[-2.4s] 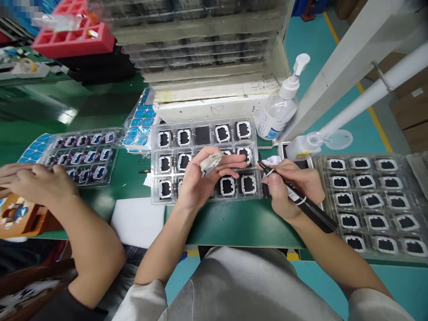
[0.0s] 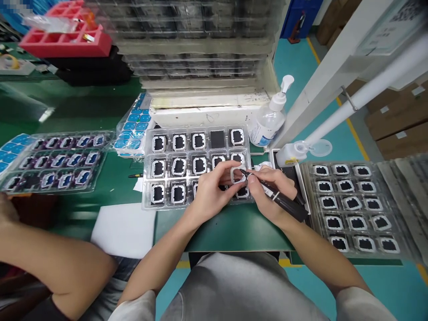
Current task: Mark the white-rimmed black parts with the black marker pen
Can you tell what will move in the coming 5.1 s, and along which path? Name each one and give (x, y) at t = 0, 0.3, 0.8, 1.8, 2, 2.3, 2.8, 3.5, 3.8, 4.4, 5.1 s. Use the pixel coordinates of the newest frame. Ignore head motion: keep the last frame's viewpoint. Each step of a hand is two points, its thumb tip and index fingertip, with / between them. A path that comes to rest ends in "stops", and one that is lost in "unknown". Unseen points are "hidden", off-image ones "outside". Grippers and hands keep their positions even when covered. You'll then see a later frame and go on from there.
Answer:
black marker pen: (277, 196) (276, 196) (273, 197) (269, 201) (271, 199) (276, 202) (274, 202) (278, 199) (284, 200) (281, 206) (279, 213)
left hand: (244, 184)/(241, 167) (243, 184)/(241, 167) (243, 183)/(242, 168) (243, 185)/(240, 170) (244, 185)/(240, 170) (248, 189)/(239, 169) (250, 191)/(240, 171) (243, 187)/(243, 173) (249, 192)/(242, 171) (250, 194)/(240, 172) (247, 188)/(242, 173)
right hand: (250, 179)/(252, 178) (249, 178)/(252, 179) (247, 177)/(249, 179) (246, 179)/(248, 184) (246, 179)/(248, 183) (249, 181)/(252, 184) (248, 181)/(251, 184) (249, 177)/(253, 185) (252, 180)/(256, 185) (250, 184)/(253, 187) (250, 188)/(252, 191)

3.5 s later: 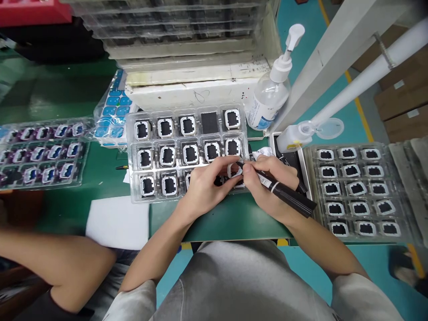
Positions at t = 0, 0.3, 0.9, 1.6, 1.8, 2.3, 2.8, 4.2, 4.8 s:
black marker pen: (279, 190) (286, 192) (282, 199) (279, 207) (279, 208) (282, 208) (293, 191) (280, 191) (266, 191)
white-rimmed black part: (235, 170) (234, 168) (234, 168) (234, 170) (234, 170) (234, 170) (219, 143) (208, 121) (208, 121)
white-rimmed black part: (232, 119) (232, 119) (232, 119) (232, 119) (232, 119) (232, 119) (232, 119) (223, 161) (228, 166)
left hand: (240, 176)/(239, 160) (246, 182)/(237, 159) (248, 184)/(235, 159) (243, 178)/(238, 161) (242, 177)/(238, 161) (249, 187)/(237, 159) (228, 152)/(219, 131) (225, 173)/(224, 150) (229, 175)/(229, 156)
right hand: (246, 166)/(251, 174) (249, 169)/(254, 175) (247, 173)/(250, 177) (246, 179)/(248, 183) (245, 179)/(246, 185) (248, 181)/(252, 184) (265, 166)/(270, 165) (245, 171)/(252, 167) (236, 172)/(236, 169)

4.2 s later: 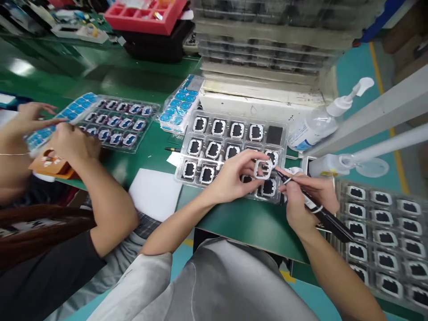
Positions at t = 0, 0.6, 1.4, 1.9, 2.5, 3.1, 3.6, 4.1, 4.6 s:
black marker pen: (316, 208) (302, 204) (300, 204) (300, 203) (298, 206) (306, 208) (304, 214) (300, 213) (299, 213)
white-rimmed black part: (263, 169) (263, 174) (264, 177) stops
left hand: (262, 179)/(268, 159) (262, 182)/(268, 166) (261, 181)/(268, 169) (263, 184)/(267, 169) (263, 185)/(268, 169) (271, 191)/(269, 169) (266, 186)/(271, 171) stops
right hand: (286, 182)/(290, 180) (274, 181)/(278, 178) (274, 179)/(277, 179) (272, 179)/(275, 179) (272, 180)/(273, 179) (277, 183)/(280, 184) (274, 184)/(278, 184) stops

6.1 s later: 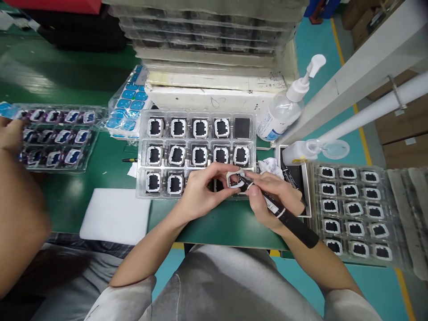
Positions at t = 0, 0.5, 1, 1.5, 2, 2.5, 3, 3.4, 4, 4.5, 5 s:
black marker pen: (280, 212) (281, 216) (291, 210) (298, 209) (298, 206) (313, 199) (305, 201) (304, 198) (303, 192) (300, 193) (300, 194)
white-rimmed black part: (201, 128) (201, 128) (201, 128) (201, 128) (197, 125) (162, 113) hidden outside hidden hidden hidden
white-rimmed black part: (221, 128) (221, 128) (221, 128) (221, 128) (221, 127) (198, 110) hidden outside hidden hidden hidden
white-rimmed black part: (235, 180) (236, 181) (250, 124) (247, 128) (244, 128) (236, 109) hidden hidden hidden hidden hidden
clear plastic tray of parts: (199, 156) (199, 156) (199, 156) (199, 156) (196, 155) (157, 160) outside outside outside outside outside
left hand: (241, 189)/(238, 171) (242, 189)/(239, 171) (251, 136)/(248, 115) (195, 197)/(199, 203) (185, 197)/(190, 201) (128, 222)/(137, 213) unknown
right hand: (250, 186)/(250, 186) (250, 189)/(252, 190) (266, 180)/(270, 181) (270, 179)/(274, 179) (273, 177)/(276, 175) (295, 171)/(295, 168) (286, 171)/(286, 168) (281, 168)/(284, 162) (281, 163)/(285, 157) (276, 165)/(281, 161) (274, 166)/(280, 162)

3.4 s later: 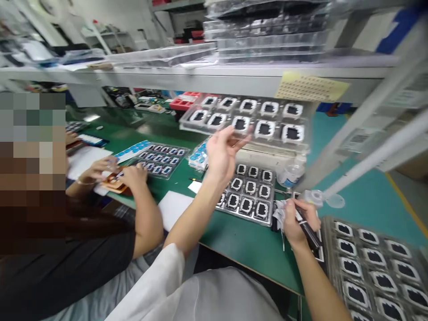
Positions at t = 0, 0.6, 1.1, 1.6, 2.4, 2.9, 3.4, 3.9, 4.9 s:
black marker pen: (306, 228) (305, 223) (304, 225) (303, 224) (301, 223) (291, 216) (301, 223) outside outside
clear plastic tray of parts: (246, 119) (259, 103) (264, 100) (263, 100) hidden hidden hidden hidden hidden
clear plastic tray of parts: (239, 186) (239, 186) (239, 186) (239, 186) (239, 186) (236, 185) (238, 187) (241, 214) (393, 299)
white-rimmed black part: hidden hidden hidden hidden (206, 194) (206, 194) (203, 196) (194, 215) hidden
left hand: (236, 123)/(232, 134) (247, 97)/(260, 102) (255, 89)/(253, 99) (259, 94)/(261, 98) (201, 191)/(198, 190) (202, 185)/(202, 186) (204, 184)/(200, 187) (217, 208)/(219, 203) (358, 232)/(345, 231)
right hand: (288, 202)/(291, 200) (288, 198)/(293, 197) (285, 200)/(290, 200) (283, 199)/(289, 200) (282, 202)/(285, 200) (275, 197)/(281, 191) (290, 204)/(291, 196) outside outside

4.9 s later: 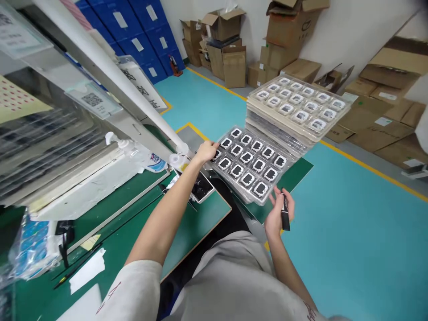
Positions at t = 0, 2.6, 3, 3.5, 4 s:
black marker pen: (284, 210) hidden (151, 222) (152, 230) (157, 220)
clear plastic tray of parts: (247, 160) (121, 214) (102, 222) (108, 218) (114, 214)
left hand: (222, 144)/(219, 150) (77, 260)/(77, 255) (99, 265)/(88, 261) (97, 267)/(91, 261) (106, 258)/(98, 254)

